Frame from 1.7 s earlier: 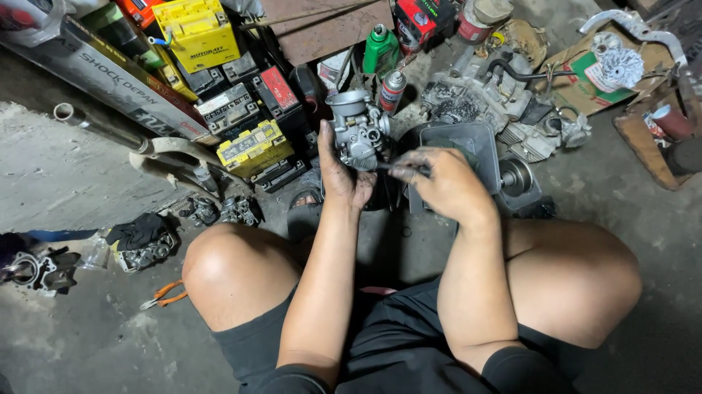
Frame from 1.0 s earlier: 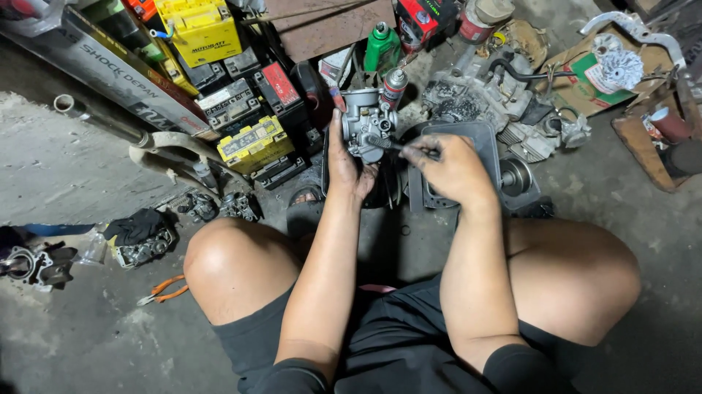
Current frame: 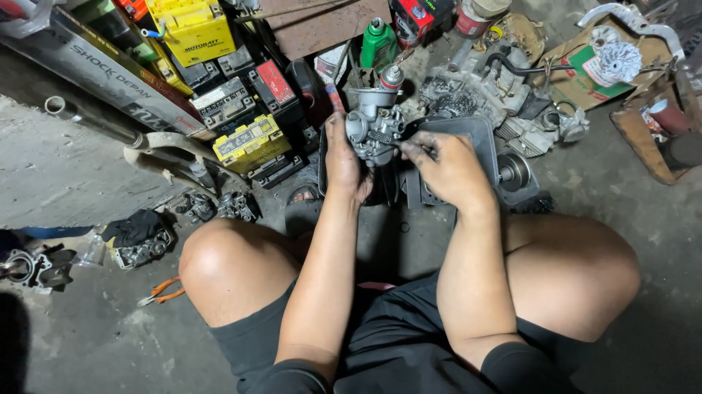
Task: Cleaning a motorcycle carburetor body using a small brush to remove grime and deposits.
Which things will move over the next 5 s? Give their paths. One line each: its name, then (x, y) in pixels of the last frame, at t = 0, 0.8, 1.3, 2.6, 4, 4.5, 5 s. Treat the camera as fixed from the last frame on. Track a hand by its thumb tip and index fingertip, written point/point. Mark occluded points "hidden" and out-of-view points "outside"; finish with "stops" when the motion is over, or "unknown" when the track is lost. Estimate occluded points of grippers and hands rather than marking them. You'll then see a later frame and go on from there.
small dark cleaning brush: (399, 143) (420, 132) (434, 112) (421, 129) (404, 149) (402, 146) (402, 156)
left hand: (335, 110)/(345, 114) (363, 121)/(355, 116) (339, 119)/(340, 119) (360, 124)/(355, 116) (368, 135)/(353, 106) (367, 136)/(351, 112) (363, 135)/(343, 107)
right hand: (410, 151)/(404, 153) (417, 142)/(417, 141) (412, 131)/(416, 131) (427, 134)/(428, 131) (420, 157)/(421, 150) (417, 155)/(420, 147) (420, 165)/(422, 160)

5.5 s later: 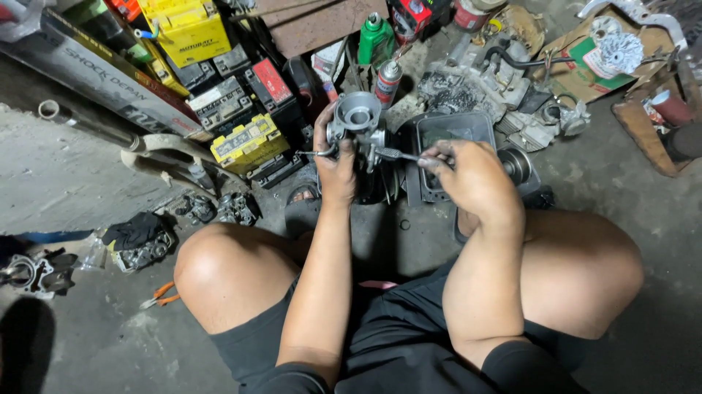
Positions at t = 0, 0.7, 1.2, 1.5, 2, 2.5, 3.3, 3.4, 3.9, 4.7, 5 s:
silver carburetor body: (358, 127) (359, 144) (357, 149) (359, 146) (351, 135) (353, 133) (345, 133) (345, 133) (346, 132) (342, 130) (343, 127)
small dark cleaning brush: (408, 156) (405, 173) (406, 180) (402, 181) (393, 176) (392, 165) (379, 161) (379, 162) (393, 165) (394, 163) (382, 158)
left hand: (352, 142)/(339, 107) (310, 140)/(338, 108) (303, 137)/(340, 119) (305, 132)/(345, 114) (319, 146)/(336, 109) (331, 145)/(336, 107) (298, 135)/(316, 106) (298, 134)/(319, 104) (311, 137)/(328, 103) stops
right hand: (426, 167)/(427, 159) (422, 180)/(423, 171) (423, 185)/(422, 176) (420, 185)/(422, 177) (415, 181)/(416, 175) (410, 173)/(412, 166) (395, 166)/(395, 160) (397, 168)/(397, 163) (416, 172)/(414, 171) (418, 175)/(417, 165) (397, 167)/(398, 158)

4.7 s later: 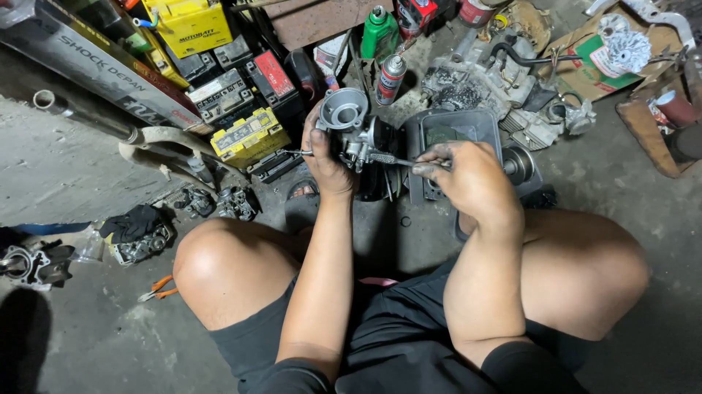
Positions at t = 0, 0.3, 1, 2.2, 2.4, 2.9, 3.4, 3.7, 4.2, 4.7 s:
silver carburetor body: (348, 126) (349, 123) (347, 122) (350, 117) (346, 115) (344, 132) (367, 134) (375, 137) (342, 128) (343, 127)
small dark cleaning brush: (400, 161) (388, 155) (395, 150) (399, 154) (408, 156) (427, 142) (415, 161) (418, 169) (416, 163) (419, 146)
left hand: (319, 131)/(331, 104) (315, 132)/(329, 101) (331, 121)/(326, 101) (327, 120)/(329, 98) (313, 120)/(325, 97) (282, 119)/(329, 99) (344, 156)/(355, 104) (370, 171)/(361, 108) (321, 155)/(327, 101) (307, 144)/(327, 100)
right hand: (424, 174)/(423, 163) (404, 165)/(404, 155) (412, 160)/(414, 153) (420, 165)/(422, 159) (424, 170)/(428, 163) (445, 155)/(444, 150) (430, 175)/(429, 174) (416, 171)/(412, 171) (442, 177)/(436, 173) (431, 162)/(437, 155)

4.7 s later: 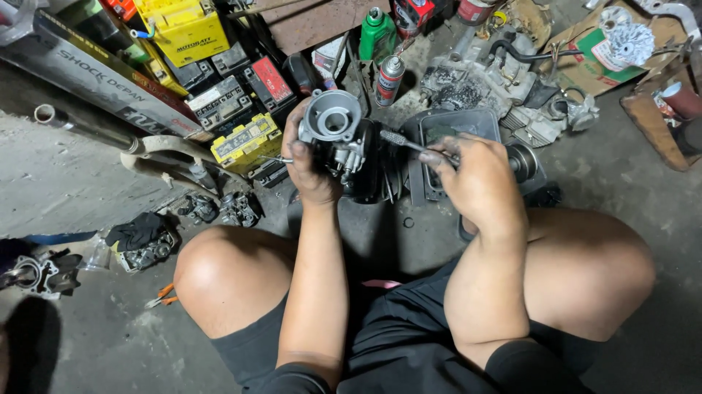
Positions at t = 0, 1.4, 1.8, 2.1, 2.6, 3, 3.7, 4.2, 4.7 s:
silver carburetor body: (335, 129) (376, 134) (358, 129) (352, 133) (372, 150) (375, 152) (386, 165) (404, 168) (378, 153)
small dark cleaning brush: (414, 146) (421, 147) (437, 129) (410, 157) (424, 161) (432, 164) (431, 171) (445, 174) (430, 155)
left hand: (298, 148)/(318, 103) (351, 119)/(359, 106) (329, 113)/(339, 102) (307, 122)/(333, 105) (357, 200)/(358, 117) (371, 200)/(359, 120) (405, 188)/(395, 143) (424, 200)/(416, 122) (397, 180)/(379, 104)
right hand: (426, 161)/(433, 154) (413, 153)/(419, 144) (438, 146)/(448, 137) (425, 167)/(424, 160) (428, 166)/(422, 166) (453, 171)/(449, 172) (445, 178)/(447, 173) (435, 183)/(438, 165) (449, 166)/(453, 157)

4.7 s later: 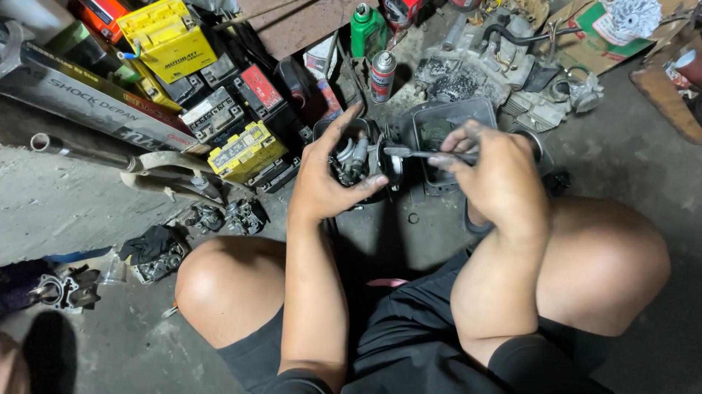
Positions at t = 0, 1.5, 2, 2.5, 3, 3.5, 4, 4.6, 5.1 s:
silver carburetor body: (364, 156) (333, 140) (332, 147) (329, 154) (331, 154) (332, 151) (343, 147) (347, 140) (354, 137)
small dark cleaning brush: (420, 154) (394, 126) (389, 147) (397, 159) (391, 160) (398, 173) (410, 163) stops
left hand: (385, 183)/(361, 107) (270, 117)/(333, 92) (273, 119)/(349, 85) (280, 124)/(348, 99) (277, 124)/(340, 103) (281, 127)/(337, 102) (295, 116)/(346, 107) (307, 110)/(348, 109) (315, 111)/(357, 104)
right hand: (440, 163)/(444, 155) (411, 135)/(416, 128) (405, 158)/(410, 149) (422, 168)/(422, 161) (414, 168)/(415, 161) (421, 182)/(417, 174) (432, 171)/(427, 162) stops

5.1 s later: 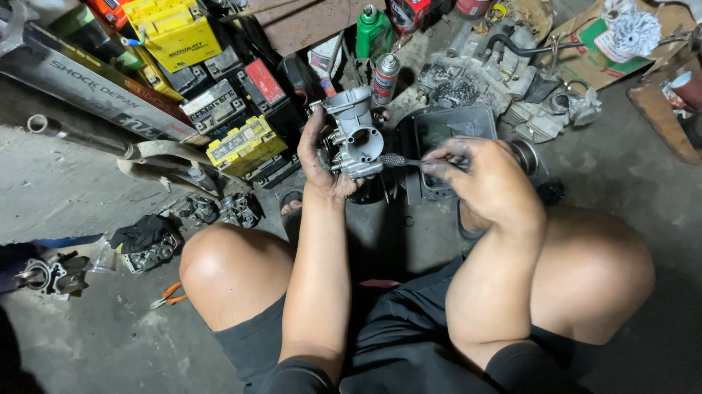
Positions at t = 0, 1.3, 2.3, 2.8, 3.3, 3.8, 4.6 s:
silver carburetor body: (354, 134) (413, 110) (386, 104) (375, 101) (374, 105) (366, 108) (355, 109)
small dark cleaning brush: (414, 162) (435, 150) (419, 146) (426, 148) (405, 143) (399, 154) (390, 147)
left hand: (317, 105)/(358, 100) (389, 89)/(393, 71) (370, 105)/(363, 77) (367, 104)/(351, 78) (324, 121)/(355, 81) (315, 125)/(347, 83) (302, 131)/(332, 83)
right hand: (432, 170)/(430, 162) (453, 162)/(452, 153) (438, 162)/(440, 152) (443, 163)/(444, 156) (420, 158)/(422, 154) (417, 162)/(416, 162) (407, 160)/(404, 158)

